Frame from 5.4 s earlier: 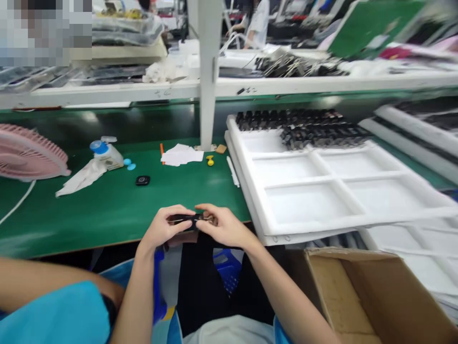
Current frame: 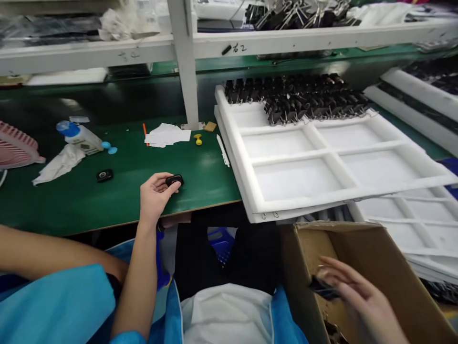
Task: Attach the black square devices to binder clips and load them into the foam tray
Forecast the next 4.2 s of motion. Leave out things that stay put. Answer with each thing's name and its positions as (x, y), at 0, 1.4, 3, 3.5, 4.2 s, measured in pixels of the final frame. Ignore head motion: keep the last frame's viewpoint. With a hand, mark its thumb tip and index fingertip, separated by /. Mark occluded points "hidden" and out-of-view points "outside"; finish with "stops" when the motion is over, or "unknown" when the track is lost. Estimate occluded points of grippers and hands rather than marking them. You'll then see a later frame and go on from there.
black square device: (175, 181) (165, 183) hidden (173, 187) (176, 197)
black binder clip: (323, 287) (176, 179) hidden (162, 190) (164, 198)
black binder clip: hidden hidden (343, 269) (197, 197) (189, 196)
left hand: (182, 183)/(174, 177) (171, 182)/(169, 175) unknown
right hand: (329, 277)/(318, 262) (182, 173)/(185, 170) (350, 269)/(340, 282) (203, 192)/(205, 197) (196, 192)/(192, 192)

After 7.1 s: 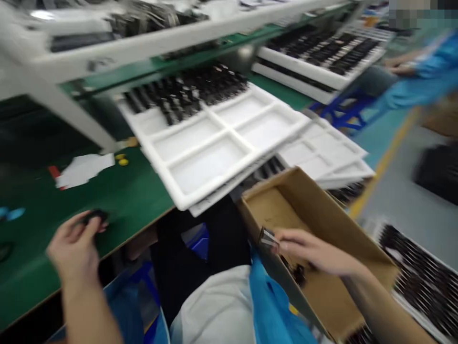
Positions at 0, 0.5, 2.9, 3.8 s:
black square device: (96, 219) (20, 256) (66, 232) (10, 269)
black binder clip: (268, 238) (104, 228) (91, 238) (82, 243)
left hand: (103, 219)/(88, 215) (73, 232)/(77, 224) (93, 222)/(87, 217) (93, 231)/(91, 219)
right hand: (274, 243)/(272, 252) (107, 223)/(117, 224) unknown

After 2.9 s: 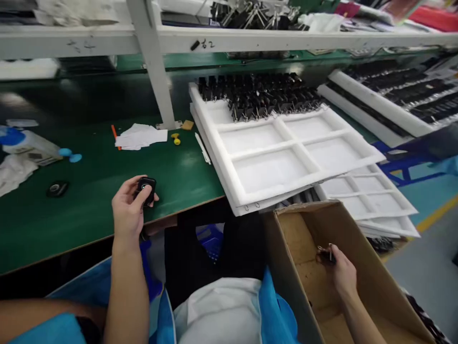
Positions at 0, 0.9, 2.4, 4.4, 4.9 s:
black square device: (147, 187) (148, 192) (177, 251) hidden hidden
black binder clip: (148, 200) (139, 201) (154, 251) hidden hidden
black binder clip: hidden (163, 177) (197, 251) hidden hidden
left hand: (155, 185)/(147, 178) (153, 194)/(149, 182) (134, 234)/(151, 195) unknown

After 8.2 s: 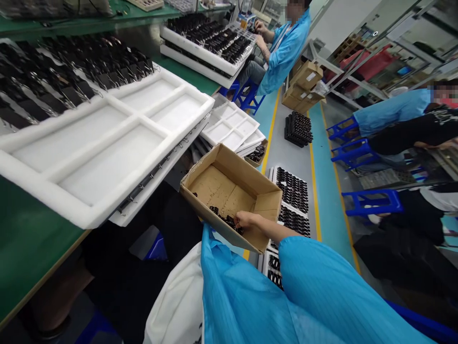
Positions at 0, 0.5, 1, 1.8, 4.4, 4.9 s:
black binder clip: hidden (236, 209) (225, 214) outside hidden hidden
right hand: (238, 228)/(237, 225) (235, 209)/(240, 210) (231, 215)/(229, 216) outside (229, 197)/(232, 196) (229, 216)/(233, 216)

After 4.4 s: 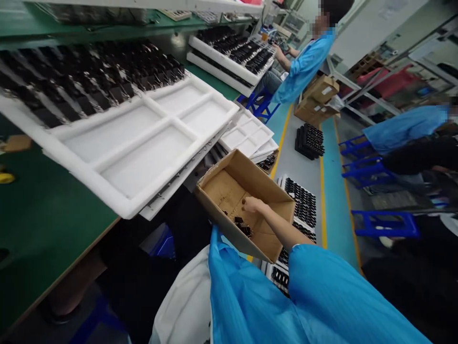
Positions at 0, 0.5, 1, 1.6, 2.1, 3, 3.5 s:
black square device: hidden hidden (3, 259) outside outside hidden hidden
black binder clip: hidden hidden (244, 206) (42, 299) outside hidden hidden
right hand: (241, 203)/(244, 202) (238, 222)/(242, 223) (240, 203)/(244, 211) (46, 294)/(67, 281) outside/(11, 259) (211, 207)/(212, 215) (244, 224)/(246, 221)

